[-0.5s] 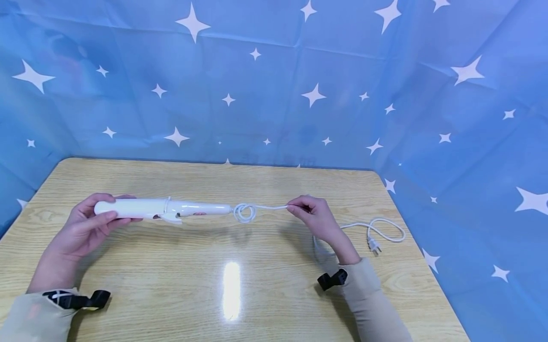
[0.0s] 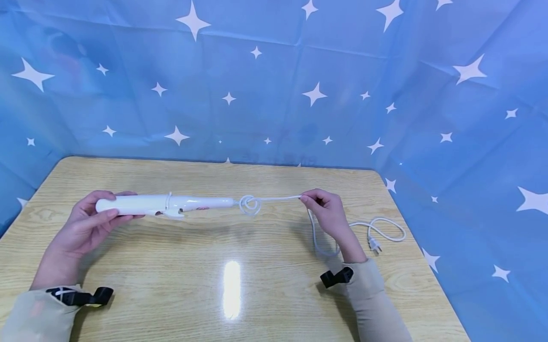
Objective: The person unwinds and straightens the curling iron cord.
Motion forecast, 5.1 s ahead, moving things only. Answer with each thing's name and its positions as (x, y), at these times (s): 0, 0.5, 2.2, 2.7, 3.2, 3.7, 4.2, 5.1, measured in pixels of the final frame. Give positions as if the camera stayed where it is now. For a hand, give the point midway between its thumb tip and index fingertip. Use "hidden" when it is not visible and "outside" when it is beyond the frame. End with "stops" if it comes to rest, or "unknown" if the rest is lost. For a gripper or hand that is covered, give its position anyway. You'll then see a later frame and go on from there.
white curling iron: (164, 204) (156, 203) (108, 200) (102, 199) (98, 198) stops
white power cord with plug: (307, 204) (316, 196) (298, 197) (288, 200) (278, 212) (295, 204) (295, 204) (297, 197)
left hand: (122, 206) (114, 206) (68, 197) unknown
right hand: (308, 198) (328, 189) (304, 198) (291, 200) (280, 202) (320, 203) (319, 231) (324, 244)

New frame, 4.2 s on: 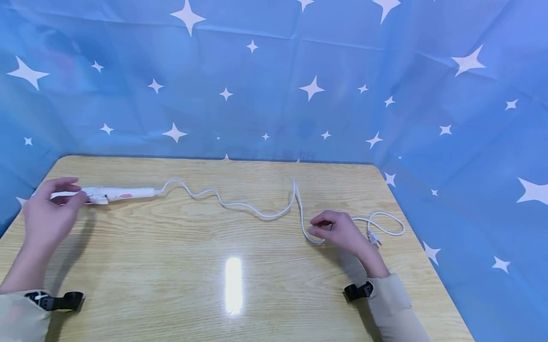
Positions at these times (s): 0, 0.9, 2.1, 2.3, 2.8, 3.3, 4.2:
white power cord with plug: (294, 198) (295, 193) (289, 177) stops
left hand: (83, 186) (140, 200) (132, 200) stops
right hand: (317, 227) (323, 239) (329, 207) (333, 206) (353, 208) (397, 239) (402, 236)

